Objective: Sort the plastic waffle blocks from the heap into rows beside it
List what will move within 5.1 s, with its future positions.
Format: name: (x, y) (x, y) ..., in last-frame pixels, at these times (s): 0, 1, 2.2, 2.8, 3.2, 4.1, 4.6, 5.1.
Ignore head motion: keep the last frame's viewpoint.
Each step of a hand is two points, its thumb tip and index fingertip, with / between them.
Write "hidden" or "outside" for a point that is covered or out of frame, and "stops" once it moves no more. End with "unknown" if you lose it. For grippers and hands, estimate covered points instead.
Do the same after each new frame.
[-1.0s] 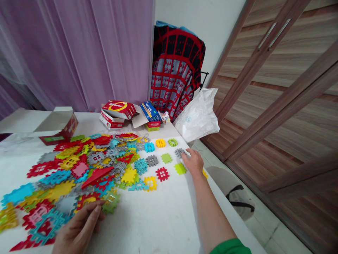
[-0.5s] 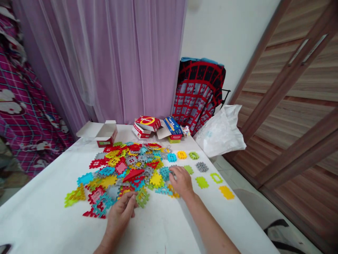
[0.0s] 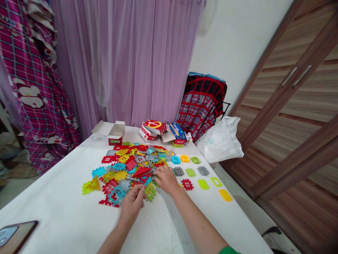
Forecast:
gray waffle block: hidden hidden hidden (169, 177) (168, 179) (205, 170) stops
right hand: (155, 178)/(153, 175) (168, 181)/(169, 172) (163, 182)/(159, 172) (164, 179)/(170, 175) (165, 180)/(168, 176) (207, 171)/(209, 171) stops

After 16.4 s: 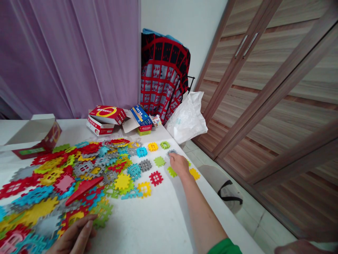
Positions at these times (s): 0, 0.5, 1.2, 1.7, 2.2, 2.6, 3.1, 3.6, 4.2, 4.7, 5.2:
gray waffle block: hidden hidden hidden hidden hidden hidden hidden hidden (128, 163) (125, 180) (126, 179)
right hand: (173, 157)/(169, 154) (183, 157)/(181, 150) (178, 165)/(175, 160) (172, 179)/(167, 176) (164, 187)/(159, 183) (151, 190)/(144, 185) (145, 183)/(140, 181) (119, 162)/(116, 157) (132, 159)/(130, 162) (143, 176)/(135, 173) (128, 186)/(130, 176)

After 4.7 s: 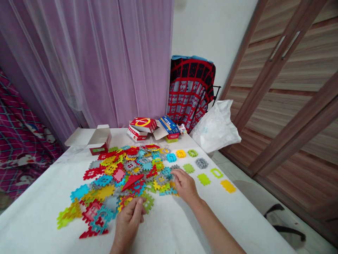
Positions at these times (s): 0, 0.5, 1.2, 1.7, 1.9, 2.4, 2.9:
gray waffle block: (161, 179) (161, 179) (159, 179) (161, 177) (162, 176) (163, 173) (161, 172)
right hand: (176, 178)/(168, 174) (162, 185)/(164, 176) (167, 185)/(158, 173) (163, 186)/(162, 172) (163, 185)/(164, 172) (166, 179)/(165, 179) (157, 174)/(164, 172)

